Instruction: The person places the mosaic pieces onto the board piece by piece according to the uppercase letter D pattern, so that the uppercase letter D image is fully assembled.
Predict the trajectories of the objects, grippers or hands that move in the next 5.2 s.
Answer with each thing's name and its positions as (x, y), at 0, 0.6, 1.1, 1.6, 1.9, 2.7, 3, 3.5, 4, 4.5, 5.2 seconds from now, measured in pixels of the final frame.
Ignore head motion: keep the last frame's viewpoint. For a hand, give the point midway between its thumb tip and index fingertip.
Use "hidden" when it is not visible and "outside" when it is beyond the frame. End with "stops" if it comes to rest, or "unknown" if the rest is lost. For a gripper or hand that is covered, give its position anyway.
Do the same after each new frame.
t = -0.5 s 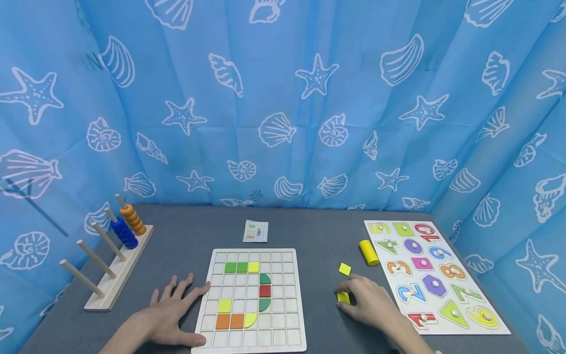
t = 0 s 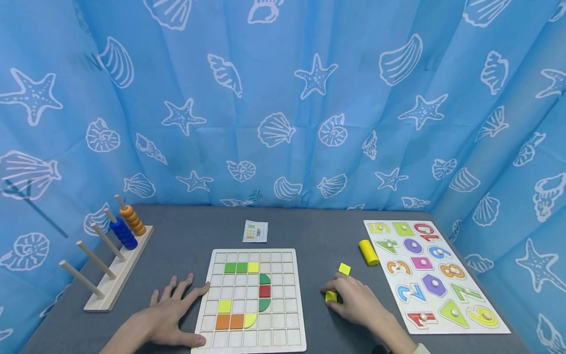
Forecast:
yellow square mosaic tile: (331, 296) (331, 295) (313, 284) (276, 277) (255, 281) (228, 290) stops
right hand: (328, 300) (331, 299) (313, 288) (277, 281) (255, 285) (230, 293) (227, 293) (228, 293) (229, 296) (236, 285) (284, 272)

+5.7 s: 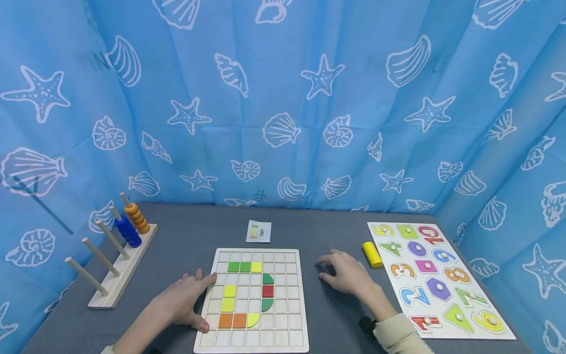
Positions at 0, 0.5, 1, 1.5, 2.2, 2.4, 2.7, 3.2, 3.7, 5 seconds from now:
yellow square mosaic tile: (348, 271) (348, 270) (338, 272) (323, 275) (318, 276) (312, 274) (299, 272) (266, 278) (237, 279) (231, 279)
right hand: (323, 273) (344, 272) (337, 273) (324, 277) (321, 279) (314, 277) (301, 275) (269, 280) (239, 282) (239, 282)

